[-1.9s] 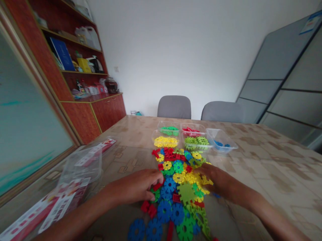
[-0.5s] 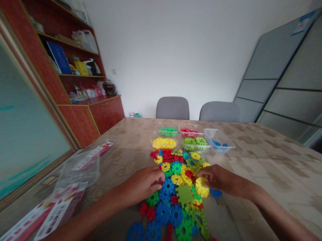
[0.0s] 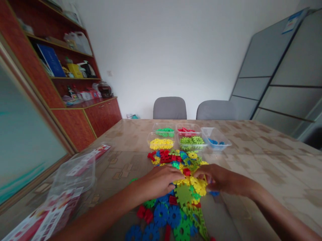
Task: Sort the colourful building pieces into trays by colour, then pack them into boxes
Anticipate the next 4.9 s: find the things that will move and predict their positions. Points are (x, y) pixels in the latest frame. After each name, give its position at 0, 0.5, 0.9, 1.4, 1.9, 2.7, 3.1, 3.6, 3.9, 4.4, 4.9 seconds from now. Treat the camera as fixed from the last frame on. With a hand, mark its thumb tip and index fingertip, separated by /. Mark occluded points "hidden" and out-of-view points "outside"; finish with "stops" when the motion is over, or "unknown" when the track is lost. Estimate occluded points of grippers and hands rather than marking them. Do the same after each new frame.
bunch of yellow flower discs: (187, 181) (183, 177) (185, 176) (187, 176) (182, 176) (168, 147) (155, 142) stops
lime green toothed square piece: (184, 195) (184, 195) (184, 195) (184, 195) (184, 195) (184, 195) (184, 195) (184, 195) (184, 195) (176, 192) (176, 193)
left hand: (174, 186)/(188, 180) (175, 169)/(177, 173) (176, 179)/(182, 175) (176, 181)/(183, 179) (176, 179)/(180, 174) (167, 150)/(168, 148) (159, 131)/(158, 128) (147, 209)/(155, 191) (148, 224)/(159, 196) (149, 224)/(156, 201) (146, 226)/(154, 205)
right hand: (207, 186)/(194, 179) (198, 180)/(194, 184) (192, 175)/(196, 179) (192, 174)/(195, 178) (188, 178)/(189, 181) (189, 169)/(190, 172) (192, 168)/(191, 173) (202, 199)/(188, 185) (201, 203)/(183, 185) (183, 184)/(181, 185) (183, 198)/(178, 196)

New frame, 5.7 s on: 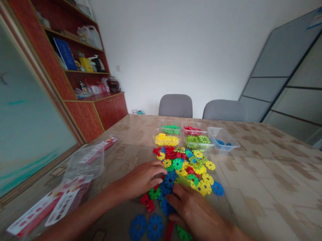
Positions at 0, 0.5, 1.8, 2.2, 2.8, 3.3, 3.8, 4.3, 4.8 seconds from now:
bunch of blue flower discs: (165, 210) (175, 202) (176, 216) (173, 212) (172, 220) (168, 220) (170, 218) (170, 203) (169, 191)
left hand: (163, 181)/(168, 179) (165, 184)/(169, 184) (129, 235)/(143, 222) unknown
right hand: (170, 222)/(169, 208) (186, 191)/(188, 198) (185, 220)/(176, 203) (181, 212)/(177, 204) (182, 224)/(174, 205) (183, 223)/(176, 204) (183, 228)/(177, 207) (177, 202)/(173, 197) (174, 192)/(169, 185)

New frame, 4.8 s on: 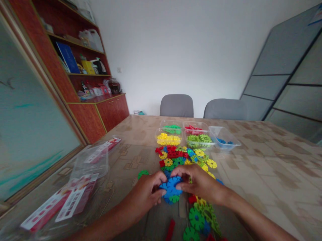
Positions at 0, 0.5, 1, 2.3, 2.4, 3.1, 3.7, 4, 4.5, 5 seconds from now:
bunch of blue flower discs: (172, 188) (189, 164) (221, 138) stops
lime green toothed square piece: (197, 178) (197, 178) (197, 178) (197, 178) (197, 178) (198, 185) (198, 179) (199, 183) (203, 184) (204, 188)
left hand: (165, 192)/(166, 189) (163, 187)/(168, 183) (164, 187)/(166, 192) (161, 181)/(168, 174) (161, 180)/(169, 172) (172, 178)/(178, 170) (172, 178)/(178, 172) (172, 177)/(177, 171) (173, 158)/(180, 153) (179, 158)/(184, 155)
right hand: (177, 189)/(172, 183) (191, 166)/(190, 166) (229, 134)/(227, 134) (203, 170)/(198, 169) (202, 172)/(195, 168) (196, 175)/(190, 167) (203, 173)/(195, 171) (199, 178)/(191, 171) (206, 193)/(197, 178) (205, 188)/(200, 179)

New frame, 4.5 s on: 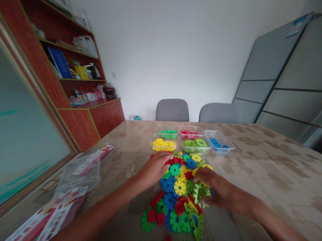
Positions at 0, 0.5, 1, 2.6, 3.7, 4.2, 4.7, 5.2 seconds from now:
lime green toothed square piece: (200, 192) (201, 196) (202, 199) hidden (194, 143) stops
lime green triangle piece: (195, 220) (195, 220) (195, 220) hidden (200, 134) (197, 143) hidden hidden
left hand: (168, 165)/(175, 160) (175, 164)/(180, 161) (199, 185)/(202, 188) (201, 239)/(201, 236) (205, 138)/(206, 133) (182, 146)/(192, 141) (169, 166)/(174, 168) (170, 164)/(176, 169)
right hand: (203, 202)/(193, 185) (202, 196)/(197, 187) (201, 195)/(195, 183) unknown

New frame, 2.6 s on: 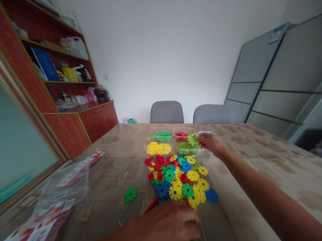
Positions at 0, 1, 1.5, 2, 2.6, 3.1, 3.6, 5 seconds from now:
lime green triangle piece: hidden (194, 136) (191, 145) hidden hidden hidden hidden hidden
left hand: outside (199, 140)/(199, 135) (177, 149)/(186, 143) (163, 170)/(168, 172) (164, 169)/(171, 173) (165, 170)/(172, 175) (163, 170)/(171, 175) (159, 165)/(165, 168)

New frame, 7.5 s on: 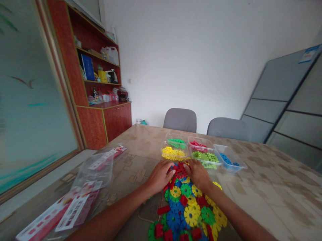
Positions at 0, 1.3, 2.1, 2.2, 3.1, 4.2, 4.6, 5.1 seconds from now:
pile of colourful building pieces: (185, 206) (189, 210) (191, 212) stops
handful of yellow flower discs: hidden (205, 215) (205, 215) (205, 215) (206, 208) (207, 215) (206, 212) (220, 222)
left hand: (174, 170)/(176, 167) (176, 169)/(179, 171) (175, 162)/(178, 159) (177, 164)/(180, 161) (194, 223)/(201, 207) (194, 219)/(202, 204) (199, 216)/(205, 198) (219, 234)/(221, 214)
right hand: (184, 164)/(184, 166) (217, 176)/(210, 176) (216, 190)/(222, 201) (214, 195)/(219, 207) (213, 210)/(210, 199) (227, 214)/(230, 218) (232, 229)/(225, 218) (222, 199)/(218, 195)

